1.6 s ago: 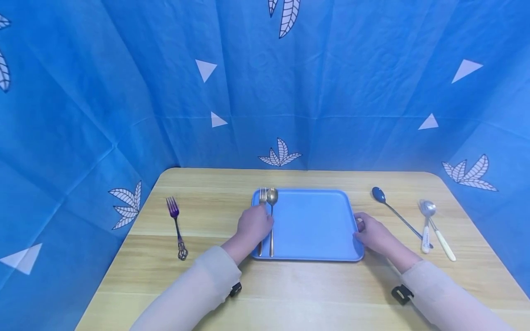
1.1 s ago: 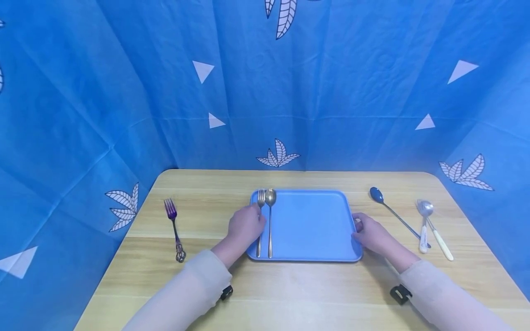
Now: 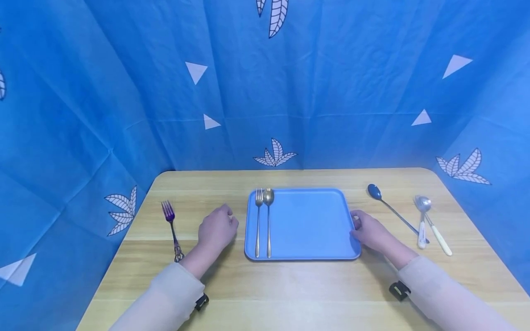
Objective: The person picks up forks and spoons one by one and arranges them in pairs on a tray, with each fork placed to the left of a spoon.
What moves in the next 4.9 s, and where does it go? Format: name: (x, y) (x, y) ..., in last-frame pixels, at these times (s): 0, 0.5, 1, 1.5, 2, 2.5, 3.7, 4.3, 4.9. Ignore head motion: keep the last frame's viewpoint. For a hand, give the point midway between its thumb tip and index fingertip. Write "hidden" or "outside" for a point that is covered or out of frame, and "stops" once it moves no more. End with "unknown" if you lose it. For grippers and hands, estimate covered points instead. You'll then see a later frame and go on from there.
left hand: (228, 217) (208, 218) (193, 220) (183, 223) (175, 225) (168, 227) (169, 232) (171, 237) (174, 237)

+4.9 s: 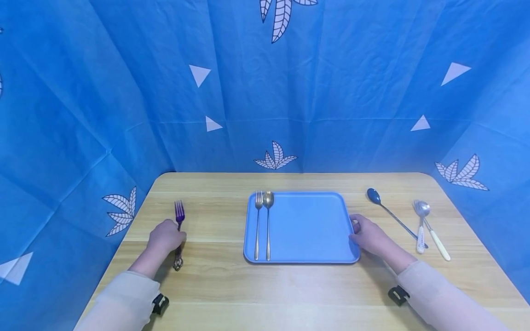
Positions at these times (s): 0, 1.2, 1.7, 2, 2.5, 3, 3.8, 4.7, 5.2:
purple fork with ornate handle: (179, 234) (193, 235) (202, 237) (208, 237) (215, 237) (222, 235) (240, 230) (254, 226) (261, 223)
left hand: (174, 238) (189, 237) (198, 238) (204, 238) (212, 237) (219, 232) (237, 226) (251, 225) (259, 224)

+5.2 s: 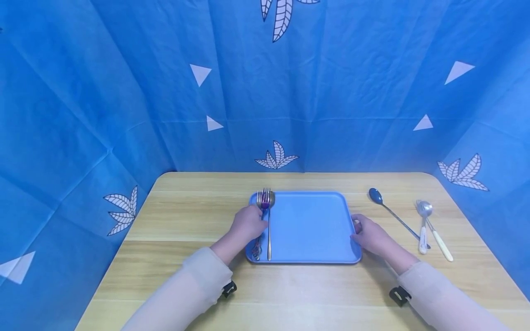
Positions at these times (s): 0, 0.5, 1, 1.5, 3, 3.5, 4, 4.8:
purple fork with ornate handle: (262, 223) (268, 221) (278, 220) (284, 222) (291, 225) stops
left hand: (260, 224) (267, 223) (276, 222) (282, 223) (291, 226) stops

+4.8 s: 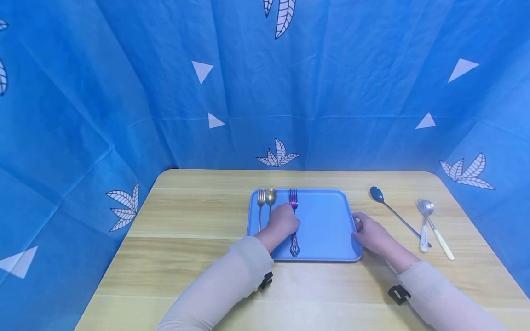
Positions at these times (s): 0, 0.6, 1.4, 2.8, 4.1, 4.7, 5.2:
left hand: (292, 223) (292, 224) (293, 223) (261, 217) (246, 223) (243, 229) (243, 230)

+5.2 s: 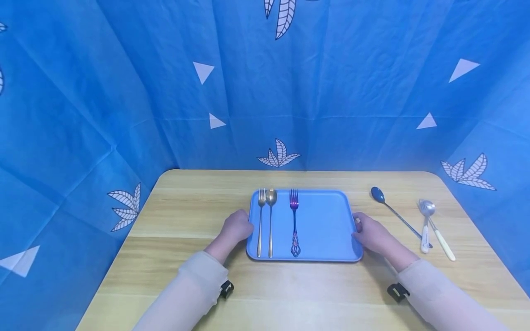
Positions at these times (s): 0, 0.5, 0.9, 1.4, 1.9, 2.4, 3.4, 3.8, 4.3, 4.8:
right hand: (352, 225) (351, 226) (356, 217) (367, 207) (381, 201) (387, 200) (392, 210) (390, 208) (387, 211) (384, 211)

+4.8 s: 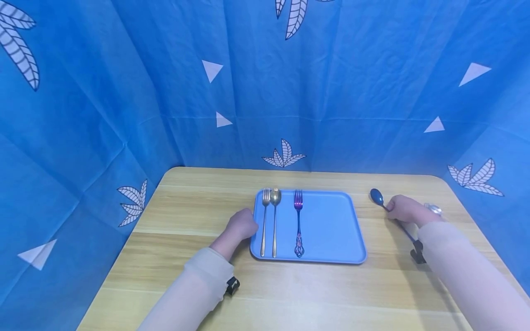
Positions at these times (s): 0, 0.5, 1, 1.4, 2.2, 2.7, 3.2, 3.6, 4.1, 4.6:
long blue metal spoon: (397, 221) (393, 221) (392, 224) (389, 225) (377, 226) (371, 227) (366, 225) (360, 224) (352, 223) (345, 225)
right hand: (390, 215) (385, 216) (382, 216) (376, 217) (365, 216) (360, 218) (356, 219) (350, 217) (342, 216) (336, 216)

